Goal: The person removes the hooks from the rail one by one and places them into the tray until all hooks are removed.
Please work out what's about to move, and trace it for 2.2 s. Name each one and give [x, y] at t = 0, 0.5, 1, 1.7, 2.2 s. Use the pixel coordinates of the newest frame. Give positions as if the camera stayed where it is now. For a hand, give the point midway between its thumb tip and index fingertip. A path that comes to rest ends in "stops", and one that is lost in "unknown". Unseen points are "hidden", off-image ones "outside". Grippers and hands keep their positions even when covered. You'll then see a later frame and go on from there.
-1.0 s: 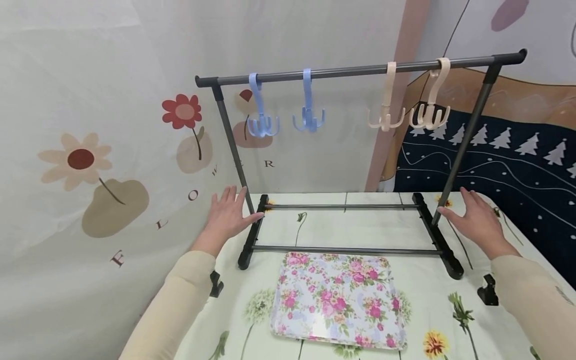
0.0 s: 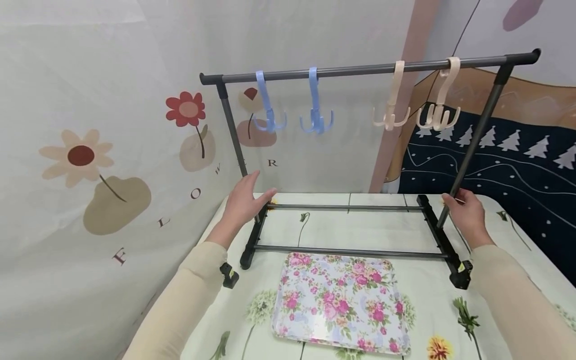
left hand: [258, 180] [252, 150] [248, 113] [254, 97] [258, 101]

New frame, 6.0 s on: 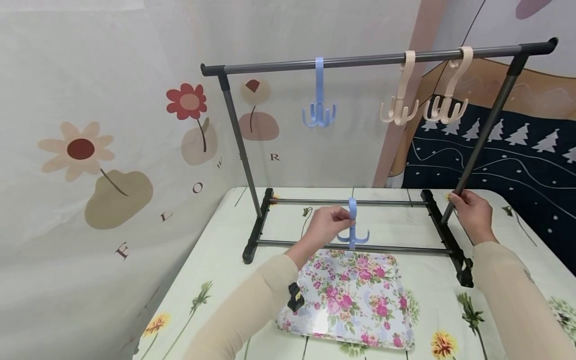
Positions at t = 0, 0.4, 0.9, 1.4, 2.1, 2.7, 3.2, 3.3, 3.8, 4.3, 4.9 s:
blue plastic multi-prong hook: [353, 224] [368, 245] [373, 257] stops
left hand: [347, 222] [362, 242] [368, 254] [368, 258] [354, 241] [311, 173] [291, 135] [290, 130] [298, 102] [309, 88] [313, 91]

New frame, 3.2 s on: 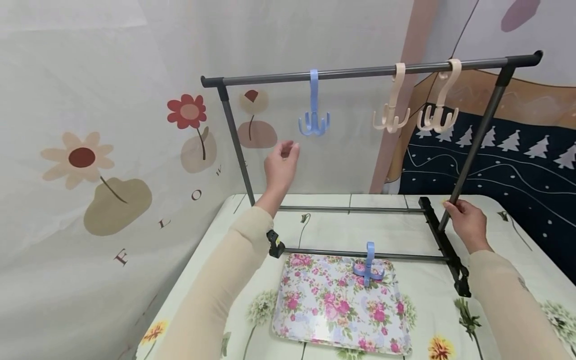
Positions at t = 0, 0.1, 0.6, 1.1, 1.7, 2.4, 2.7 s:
blue plastic multi-prong hook: [314, 106] [314, 106] [314, 106] [314, 106] [316, 103] [315, 103] [312, 94]
left hand: [288, 143] [286, 138] [294, 111] [304, 98] [308, 100] [308, 101] [306, 93]

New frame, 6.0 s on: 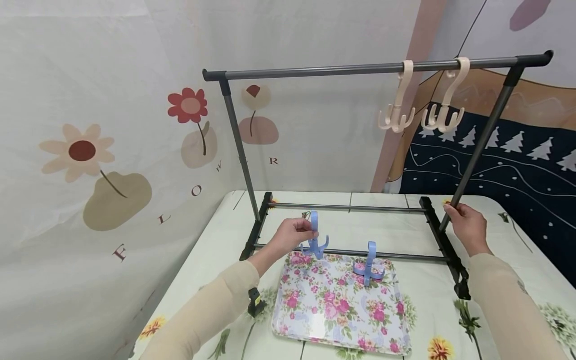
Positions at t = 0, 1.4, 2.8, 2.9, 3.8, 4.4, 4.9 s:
blue plastic multi-prong hook: [315, 237] [316, 260] stops
left hand: [310, 234] [306, 256] [242, 194] [240, 191] [243, 182] stops
right hand: [442, 206] [441, 206] [457, 190] [457, 186] [472, 117] [447, 90] [440, 87]

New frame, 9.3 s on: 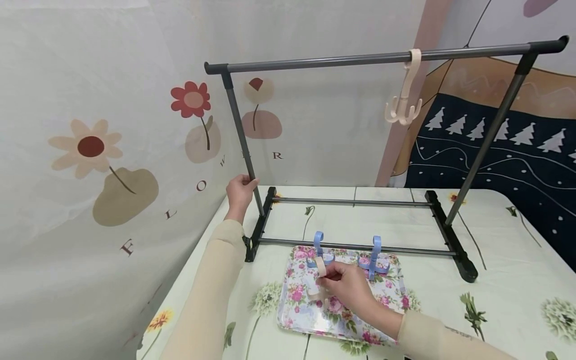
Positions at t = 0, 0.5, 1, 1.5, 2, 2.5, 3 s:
right hand: [310, 281] [306, 284] [310, 284] [325, 267] [348, 215] [387, 146] unknown

